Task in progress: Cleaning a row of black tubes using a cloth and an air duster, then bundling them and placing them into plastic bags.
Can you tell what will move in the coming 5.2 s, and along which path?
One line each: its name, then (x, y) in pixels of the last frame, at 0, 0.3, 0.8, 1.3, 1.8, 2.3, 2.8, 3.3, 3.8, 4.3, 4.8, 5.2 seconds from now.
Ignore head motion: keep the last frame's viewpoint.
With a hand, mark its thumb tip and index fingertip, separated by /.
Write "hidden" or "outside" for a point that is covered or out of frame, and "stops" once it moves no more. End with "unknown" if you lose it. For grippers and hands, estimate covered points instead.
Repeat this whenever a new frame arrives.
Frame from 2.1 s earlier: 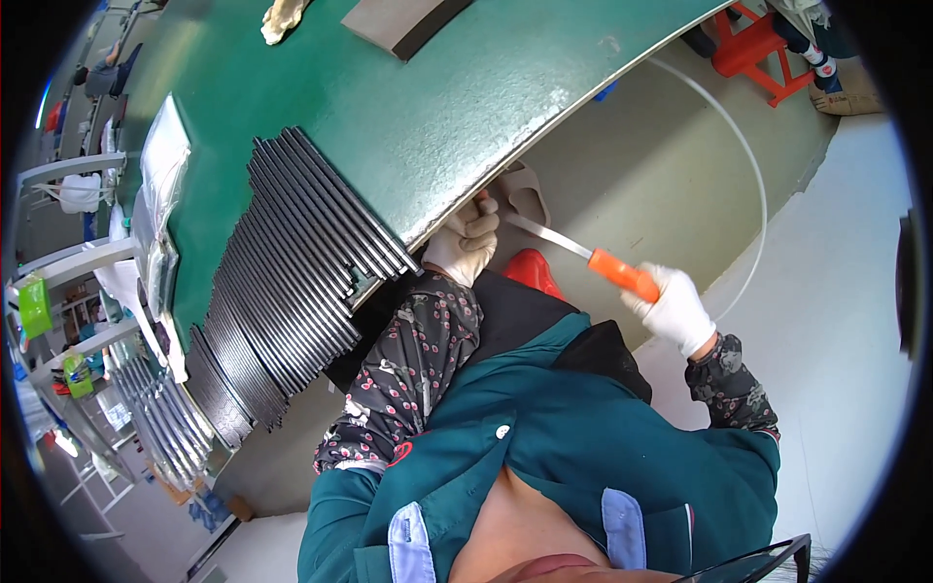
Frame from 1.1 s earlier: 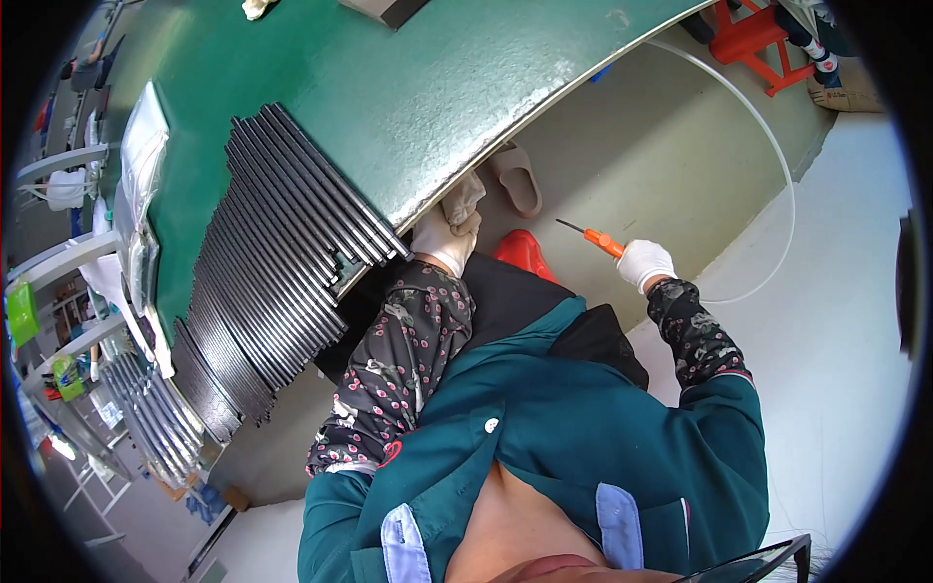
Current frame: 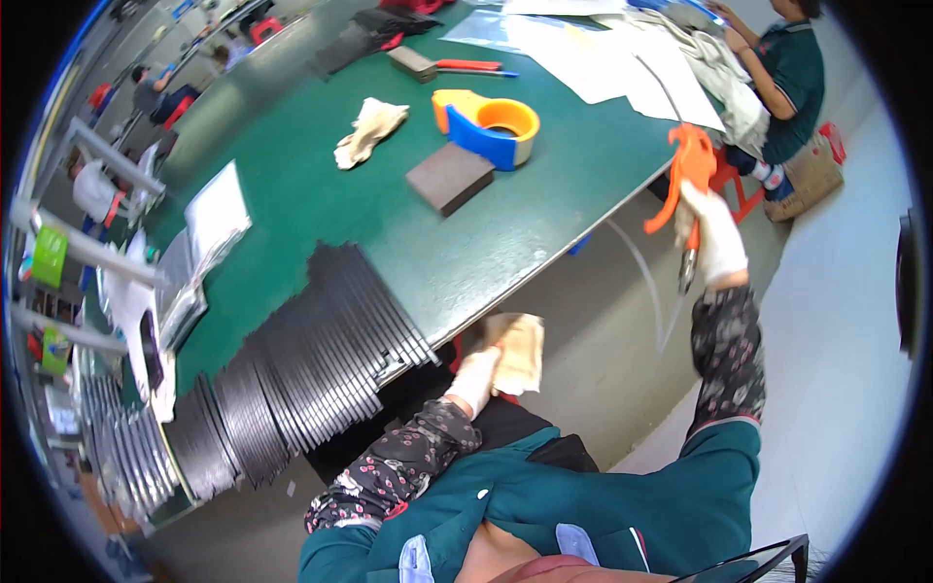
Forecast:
orange air duster gun: (691, 163) (579, 86) (536, 81) stops
folded stained cloth: (515, 351) (560, 372) (451, 302) (449, 229) (380, 255) (346, 320) (318, 198) (338, 230) (338, 260) (306, 206) (363, 195) (363, 195)
bundle of black tubes: (364, 313) (364, 313) (364, 313) (361, 304) (360, 311) (354, 286) (370, 303) (379, 304) (378, 312) (374, 300) (373, 304) (378, 312)
left hand: (496, 346)/(503, 337) (541, 371)/(550, 357) (440, 346)/(448, 299) (453, 403)/(441, 329) (463, 411)/(457, 334) (466, 417)/(461, 338) (471, 408)/(466, 328) (429, 410)/(425, 351) (447, 425)/(457, 364) (441, 421)/(447, 358) (457, 408)/(464, 347) (419, 442)/(411, 387)
right hand: (680, 179)/(674, 196) (589, 104)/(604, 80) (479, 316)/(454, 231) (476, 247)/(436, 225) (401, 297)/(363, 278) (357, 326)/(332, 325) (316, 205)/(313, 202) (342, 224)/(335, 219) (366, 330)/(310, 295) (320, 207)/(301, 194) (451, 287)/(419, 268) (467, 314)/(440, 297)

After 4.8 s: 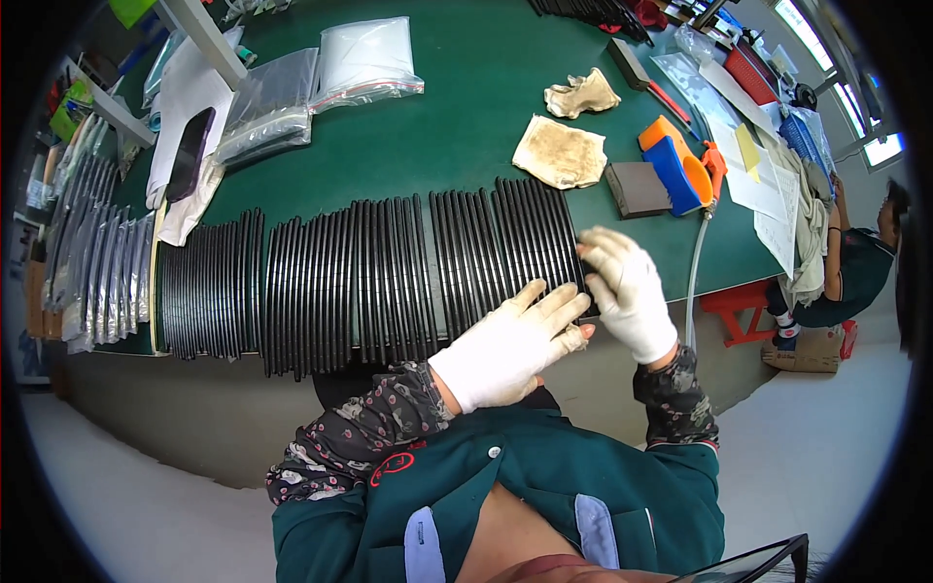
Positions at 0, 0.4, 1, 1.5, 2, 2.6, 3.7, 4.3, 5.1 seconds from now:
left hand: (540, 378)/(585, 331) (491, 395)/(527, 345) (491, 393)/(522, 341) (502, 387)/(527, 338) (510, 384)/(539, 340) (502, 385)/(528, 343) (492, 390)/(509, 355) (477, 390)/(481, 358) (455, 386)/(450, 349)
right hand: (594, 277)/(587, 247) (589, 304)/(586, 280) (580, 304)/(583, 289) (576, 297)/(571, 288) (566, 301)/(560, 289) (552, 306)/(543, 293) (524, 313)/(510, 300) (507, 311)/(484, 300) (476, 307)/(446, 289)

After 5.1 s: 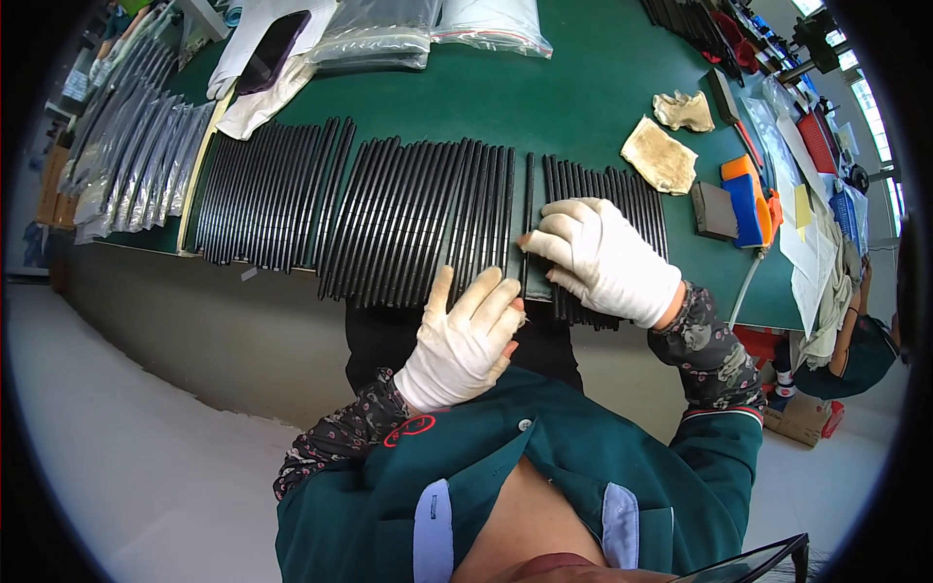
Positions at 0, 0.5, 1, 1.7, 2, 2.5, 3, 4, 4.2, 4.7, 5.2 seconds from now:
bundle of black tubes: (605, 233) (598, 231) (592, 225) (591, 211) stops
row of black tubes: (415, 222) (412, 221) (402, 222) (400, 218) (395, 216) (391, 215) (393, 221) (431, 235) (435, 236) (427, 234) (420, 237)
left hand: (508, 350)/(517, 312) (505, 351)/(517, 305) (495, 346)/(498, 302) (479, 334)/(468, 283) (472, 328)/(455, 276) (454, 327)/(437, 273) (447, 321)/(417, 269) (410, 307)/(369, 252) (414, 306)/(373, 255) (397, 303)/(348, 250) (386, 304)/(337, 252)
right hand: (554, 277)/(534, 251) (536, 269)/(513, 241) (512, 261)/(491, 241) (498, 257)/(472, 233) (486, 256)/(463, 234) (462, 252)/(442, 230) (439, 243)/(422, 226) (403, 237)/(382, 220) (396, 237)/(379, 216) (381, 223)/(355, 206) (358, 218)/(339, 204)

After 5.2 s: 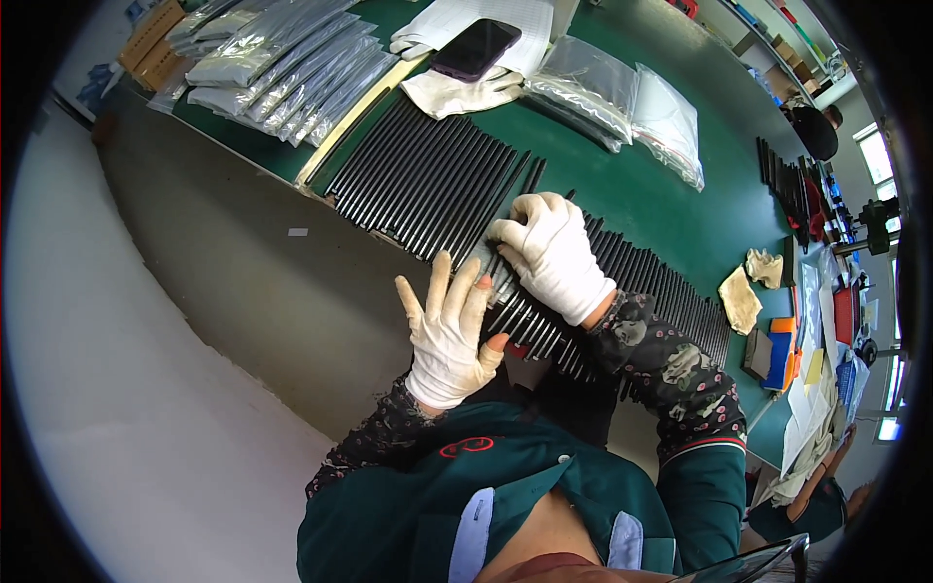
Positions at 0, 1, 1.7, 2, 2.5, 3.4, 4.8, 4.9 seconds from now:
row of black tubes: (557, 291) (550, 288) (558, 284) (585, 288) stops
clear plastic zip bag: hidden hidden hidden hidden (650, 113) (650, 116) (685, 308) (686, 312)
left hand: (512, 338)/(487, 273) (480, 325)/(449, 263) (481, 279)/(455, 224) (528, 219)/(551, 175) (595, 212)/(612, 183) (643, 212)/(655, 176) (715, 277)/(713, 265) (714, 270)/(710, 252)
right hand: (506, 249)/(498, 229) (474, 240)/(460, 216) (492, 256)/(492, 230) (630, 239)/(631, 223) (665, 160)/(663, 141) (651, 153)/(651, 158) (695, 388)/(686, 378) (707, 388)/(698, 380)

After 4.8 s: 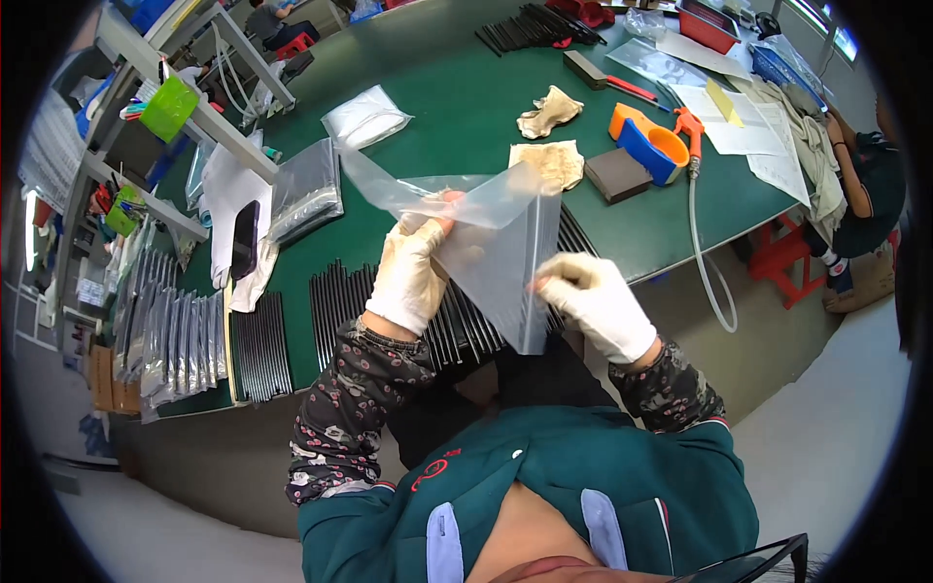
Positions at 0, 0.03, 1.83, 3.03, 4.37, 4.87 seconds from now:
bundle of black tubes: (561, 262) (561, 262) (561, 262) (538, 299) (565, 289) (524, 199)
clear plastic zip bag: (481, 240) (486, 242) (403, 142) (439, 143) stops
left hand: (440, 209)/(448, 195) (431, 208)/(435, 193) (330, 167)/(317, 183) (504, 288)/(495, 238) (590, 316)/(606, 296) (552, 251)/(546, 194)
right hand: (534, 290)/(531, 287) (547, 276)/(545, 275) (491, 97)/(499, 85) (531, 282)/(523, 233) (621, 301)/(579, 334) (513, 230)/(519, 138)

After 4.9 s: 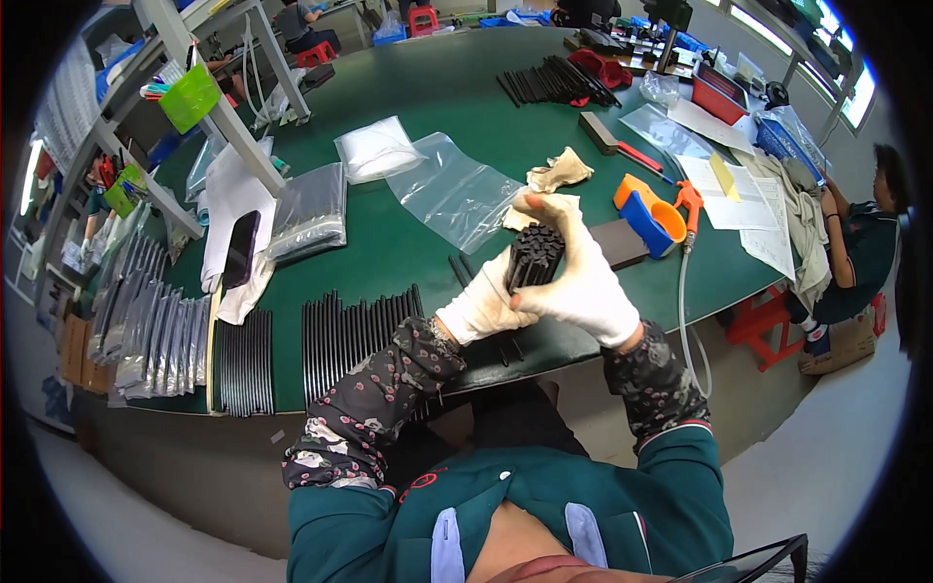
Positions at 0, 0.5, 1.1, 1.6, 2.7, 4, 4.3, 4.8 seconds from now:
folded stained cloth: (522, 213) (522, 213) (522, 213) (522, 213) (522, 213) (522, 213) (522, 213) (550, 217)
bundle of black tubes: (535, 262) (537, 260) (594, 267) (571, 278) (533, 253) (562, 247) (547, 254) (531, 273)
few loose black tubes: (481, 299) (470, 310) (525, 240) hidden hidden hidden hidden hidden
grey sanding block: (618, 243) (618, 243) (618, 243) (618, 243) (605, 240) (612, 176) (612, 186) hidden
left hand: (547, 308)/(548, 252) (483, 326)/(486, 322) (522, 256)/(531, 239) (557, 285)/(579, 264) (554, 266)/(536, 212) (567, 262)/(552, 203) (563, 268)/(545, 213) (551, 287)/(534, 234)
right hand: (517, 288)/(535, 199) (528, 260)/(545, 213) (561, 255)/(586, 221) (521, 288)/(551, 211) (607, 240)/(599, 206) (586, 214)/(591, 167) (590, 218)/(602, 194) (556, 245)/(555, 205)

